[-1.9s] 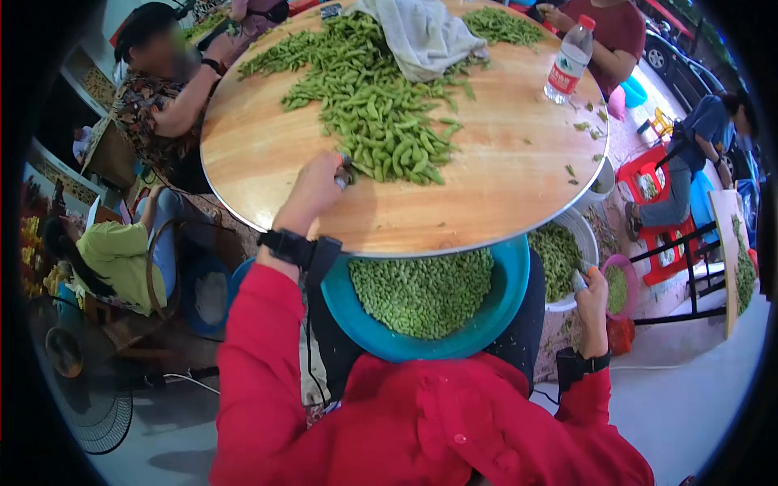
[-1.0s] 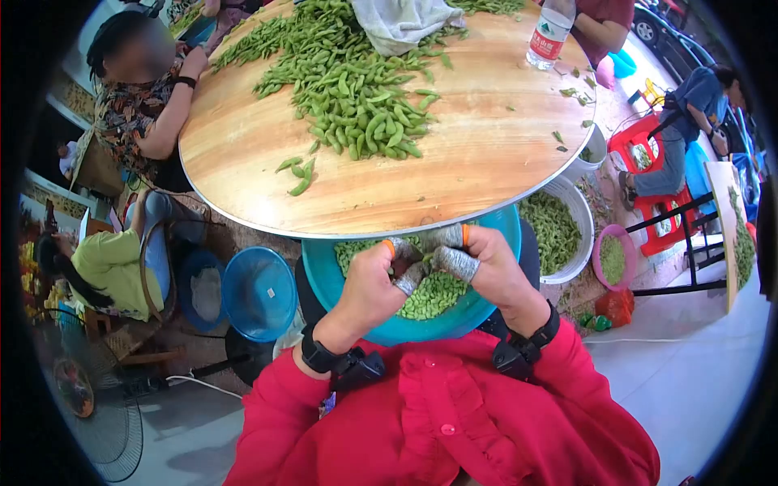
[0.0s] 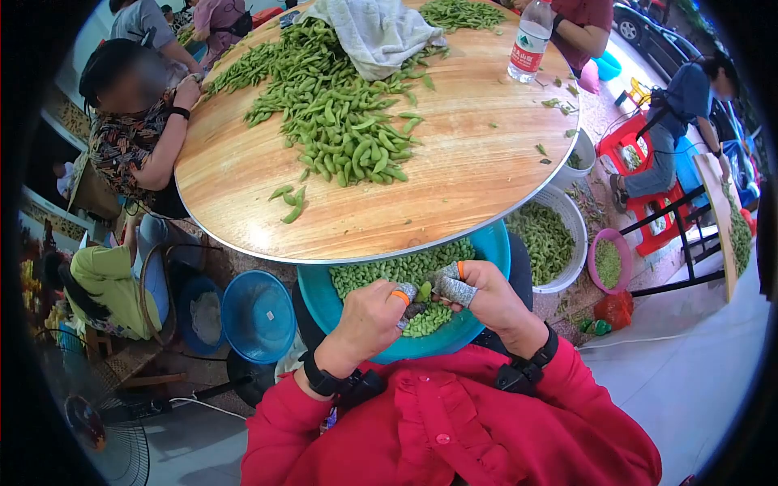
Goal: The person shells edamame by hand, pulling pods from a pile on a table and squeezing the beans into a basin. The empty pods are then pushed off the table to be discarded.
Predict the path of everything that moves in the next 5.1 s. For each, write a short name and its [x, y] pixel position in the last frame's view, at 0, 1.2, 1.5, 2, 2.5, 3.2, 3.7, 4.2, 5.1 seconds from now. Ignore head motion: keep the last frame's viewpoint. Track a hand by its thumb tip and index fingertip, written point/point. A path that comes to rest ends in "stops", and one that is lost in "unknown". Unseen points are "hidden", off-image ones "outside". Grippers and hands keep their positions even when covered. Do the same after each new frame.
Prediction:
green edamame pod: [424, 292] [417, 294] [415, 299] [406, 297] [413, 303] [418, 297] [405, 293] [391, 300] [401, 287]
left hand: [410, 308]/[405, 299] [423, 304]/[409, 289] [420, 310]/[410, 299] [413, 312]/[399, 308] [413, 333]/[414, 337] [418, 313]/[407, 302] [394, 298]/[401, 295] [388, 300]/[394, 290] [397, 299]/[405, 295]
right hand: [439, 285]/[438, 296] [431, 288]/[432, 293] [425, 289]/[426, 295] [422, 291]/[422, 301] [425, 299]/[413, 294] [426, 293]/[424, 296] [415, 297]/[414, 299] [406, 303]/[408, 298] [412, 290]/[415, 288]

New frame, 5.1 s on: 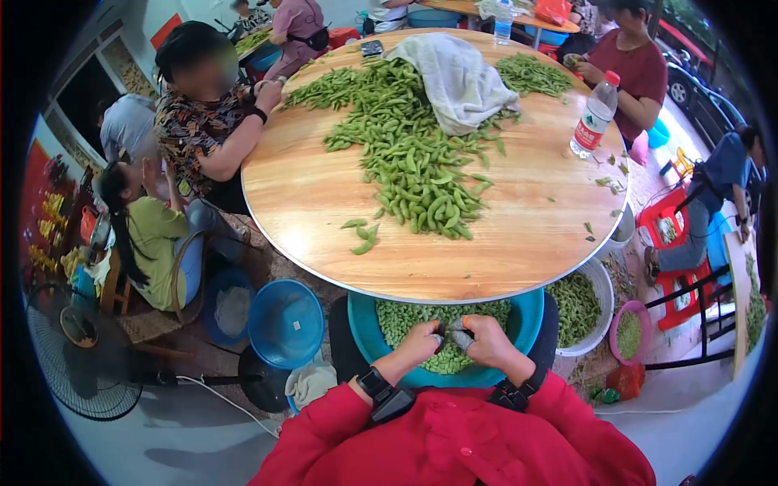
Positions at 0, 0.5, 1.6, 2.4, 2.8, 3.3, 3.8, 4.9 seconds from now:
green edamame pod: hidden hidden hidden hidden hidden [425, 294] [468, 312] [464, 311]
left hand: [438, 340]/[447, 338] [444, 326]/[446, 321] [408, 270]/[412, 260] [395, 227]/[385, 223] [386, 222]/[376, 217] [418, 301]/[415, 289] [457, 322]/[454, 308] [457, 318]/[462, 319]
right hand: [457, 335]/[460, 334] [549, 310]/[549, 298] [592, 294]/[592, 290] [466, 316]/[466, 315] [470, 320]/[470, 311] [546, 303]/[549, 299] [485, 316]/[475, 311] [475, 312]/[464, 310]

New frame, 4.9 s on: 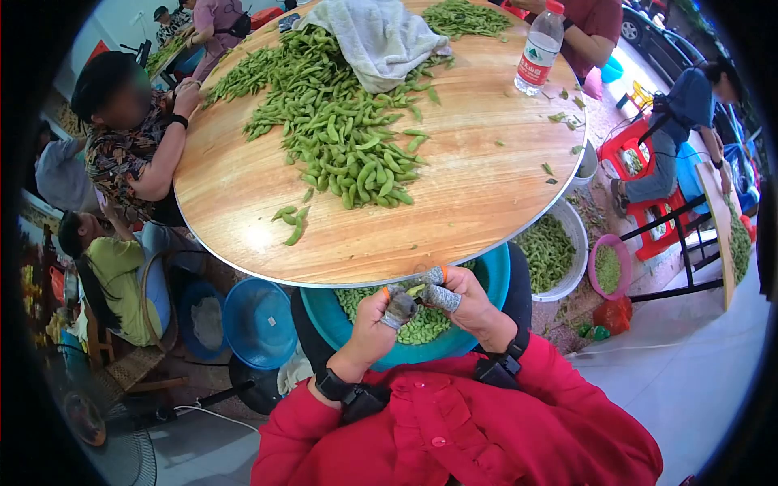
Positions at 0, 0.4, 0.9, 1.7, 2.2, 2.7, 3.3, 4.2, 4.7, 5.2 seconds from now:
green edamame pod: [415, 290] [413, 296] [413, 300] [409, 299] [410, 307] [413, 299] hidden hidden hidden hidden
left hand: [408, 300]/[415, 298] [419, 300]/[418, 294] [409, 303]/[416, 301] [419, 315]/[418, 313] [410, 325]/[415, 317] [412, 307]/[410, 291] [335, 218]/[329, 216] [331, 200]/[320, 195] [327, 209]/[327, 190] [318, 213]/[317, 205]
right hand: [427, 290]/[414, 289] [424, 298]/[418, 293] [424, 302]/[418, 294] [421, 302]/[408, 285] [420, 303]/[420, 300] [418, 298]/[415, 298] [574, 247]/[571, 245] [474, 276]/[469, 266] [475, 278]/[468, 269] [448, 283]/[442, 273]

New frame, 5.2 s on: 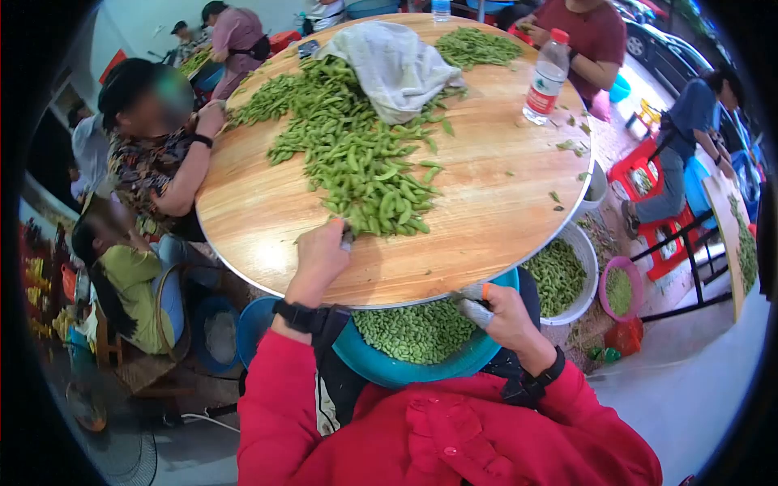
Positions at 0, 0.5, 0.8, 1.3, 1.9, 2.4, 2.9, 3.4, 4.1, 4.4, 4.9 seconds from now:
green edamame pod: hidden [405, 285] [425, 299] [430, 309] [428, 311] [432, 314] [428, 314] [429, 312] [429, 318] [421, 319] [483, 302]
left hand: [339, 238]/[338, 231] [386, 292]/[389, 294] [416, 311]/[418, 308] [427, 317]/[424, 319] [423, 321]/[428, 319] [430, 328]/[430, 329] [428, 330]/[427, 315] [428, 325]/[425, 319] [419, 326]/[426, 331] [415, 327]/[425, 320] [376, 326]/[385, 310]
right hand: [460, 306]/[454, 297] [414, 294]/[414, 300] [430, 307]/[427, 308] [442, 310]/[437, 319] [442, 313]/[438, 320] [440, 320]/[433, 322] [439, 309]/[438, 310] [433, 317]/[430, 319] [439, 324]/[427, 320] [434, 325]/[427, 318] [497, 296]/[491, 296]

